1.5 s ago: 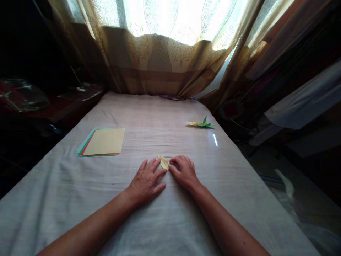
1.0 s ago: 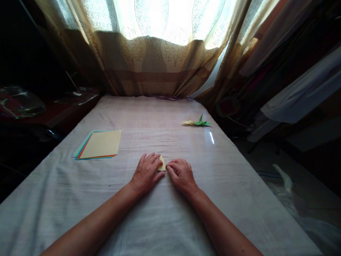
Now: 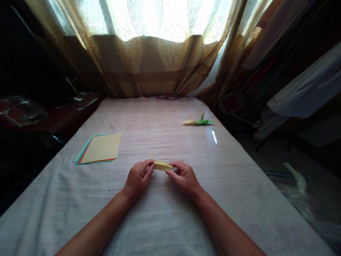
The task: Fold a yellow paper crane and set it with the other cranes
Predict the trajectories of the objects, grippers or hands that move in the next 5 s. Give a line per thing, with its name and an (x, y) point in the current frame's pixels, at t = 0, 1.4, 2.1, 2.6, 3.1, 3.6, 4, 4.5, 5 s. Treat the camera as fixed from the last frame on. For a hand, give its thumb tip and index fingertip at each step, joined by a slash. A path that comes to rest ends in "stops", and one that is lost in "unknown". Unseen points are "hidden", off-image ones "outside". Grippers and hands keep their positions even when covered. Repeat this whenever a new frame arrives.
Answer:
yellow paper crane: (163, 166) (162, 175) (163, 175) (163, 173) (163, 171) (162, 173) (162, 173) (163, 172) (161, 169)
left hand: (153, 166)/(155, 163) (162, 178)/(160, 175) (158, 171)/(158, 172) (158, 168)/(156, 171) (157, 166)/(155, 170) (157, 167)/(154, 169) (157, 167)/(157, 164) (156, 167)/(156, 163) (156, 168)/(156, 158)
right hand: (167, 169)/(166, 167) (162, 189)/(160, 176) (164, 168)/(163, 170) (163, 164)/(164, 167) (162, 163)/(164, 166) (162, 163)/(164, 166) (163, 163)/(164, 164) (169, 167)/(167, 168) (166, 176)/(166, 174)

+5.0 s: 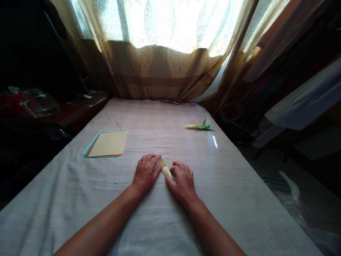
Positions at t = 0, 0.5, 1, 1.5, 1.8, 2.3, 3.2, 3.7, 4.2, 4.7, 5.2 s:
yellow paper crane: (165, 169) (166, 166) (160, 168) stops
left hand: (160, 166)/(161, 157) (160, 166)/(163, 164) (155, 168)/(159, 162) (156, 171)/(160, 162) (157, 171)/(159, 165) (157, 165)/(157, 166) (157, 163)/(156, 166) (157, 163)/(155, 165) stops
right hand: (169, 175)/(169, 173) (173, 170)/(167, 170) (165, 178)/(162, 172) (161, 174)/(158, 170) (162, 166)/(159, 167) (162, 164)/(161, 165) (162, 162)/(163, 165) (162, 163)/(160, 163) (160, 163)/(161, 164) (161, 163)/(160, 164) (162, 164)/(160, 159)

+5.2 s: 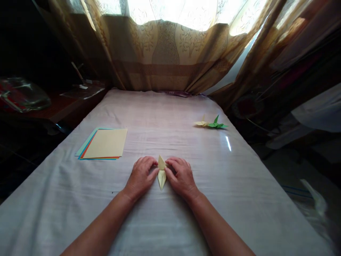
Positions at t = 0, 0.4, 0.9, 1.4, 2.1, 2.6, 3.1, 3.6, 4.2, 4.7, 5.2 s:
yellow paper crane: (162, 171) (167, 168) (168, 162) (167, 163) (166, 164) (163, 179) (160, 179) (161, 180) (160, 179) (161, 180) (162, 183)
left hand: (158, 168)/(159, 167) (156, 167)/(163, 161) (162, 168)/(164, 160) (159, 165)/(162, 160) (159, 168)/(162, 161) (162, 170)/(163, 169) (164, 170)/(163, 170) (164, 167)/(164, 169) (162, 166)/(162, 169) (162, 166)/(162, 166) (165, 173)/(165, 176)
right hand: (166, 168)/(165, 163) (171, 163)/(169, 164) (171, 162)/(169, 164) (174, 164)/(175, 157) (171, 166)/(170, 163) (171, 166)/(168, 166) (167, 169)/(166, 169) (167, 170)/(166, 171) (167, 170)/(165, 171) (167, 170)/(166, 172) (168, 168)/(164, 169)

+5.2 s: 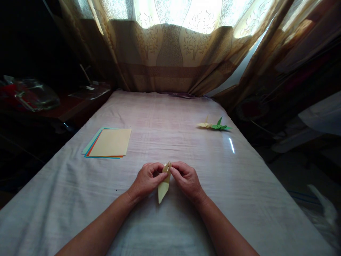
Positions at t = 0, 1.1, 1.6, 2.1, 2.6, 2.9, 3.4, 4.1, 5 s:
yellow paper crane: (165, 182) (163, 180) (165, 180) (171, 173) (169, 173) (169, 170) (166, 177) (166, 177) (169, 173)
left hand: (168, 173)/(167, 176) (163, 165)/(163, 168) (162, 165)/(163, 168) (167, 174)/(166, 171) (165, 173)/(165, 171) (166, 176)/(166, 166) (163, 169)/(163, 171) (162, 167)/(163, 170) (164, 169)/(167, 167)

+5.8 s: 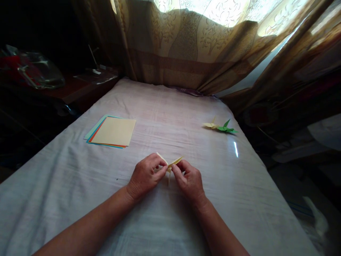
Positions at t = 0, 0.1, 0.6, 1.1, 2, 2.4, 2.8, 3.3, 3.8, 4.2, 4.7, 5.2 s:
yellow paper crane: (170, 166) (171, 167) (171, 168) (169, 167) (168, 173) (168, 175) (168, 174) (168, 174) (169, 175) stops
left hand: (166, 166)/(166, 170) (166, 166)/(165, 170) (165, 165)/(164, 169) (163, 166)/(164, 169) (168, 166)/(169, 165) (166, 165)/(165, 166) (168, 165)/(167, 163) (169, 164)/(168, 164) (167, 164)/(167, 161) (170, 164)/(169, 162) (169, 163)/(170, 159) (168, 168)/(174, 158)
right hand: (173, 165)/(174, 172) (174, 164)/(172, 171) (174, 165)/(173, 173) (174, 167)/(171, 172) (173, 166)/(170, 167) (174, 166)/(169, 166) (174, 166)/(169, 166) (174, 166)/(170, 166) (176, 165)/(172, 168) (172, 166)/(167, 168) (172, 167)/(168, 167) (174, 166)/(170, 166)

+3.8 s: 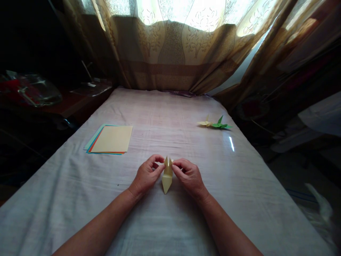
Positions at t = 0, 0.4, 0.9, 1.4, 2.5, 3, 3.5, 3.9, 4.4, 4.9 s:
yellow paper crane: (167, 175) (165, 178) (164, 178) (166, 177) (165, 177) (166, 178) (167, 179) (166, 181) (165, 186) (168, 186)
left hand: (165, 164)/(164, 162) (166, 165)/(166, 162) (166, 164)/(167, 160) (165, 168)/(171, 158) (168, 167)/(171, 165) (169, 169)/(172, 166) (171, 171)/(173, 169) (171, 170)/(170, 171) (168, 168)/(168, 173) (168, 168)/(167, 172)
right hand: (172, 164)/(170, 168) (169, 166)/(165, 169) (169, 167)/(165, 168) (171, 166)/(168, 167) (171, 167)/(170, 170) (172, 167)/(169, 168) (171, 169)/(168, 172) (172, 170)/(168, 174) (173, 172)/(172, 176) (173, 171)/(172, 175)

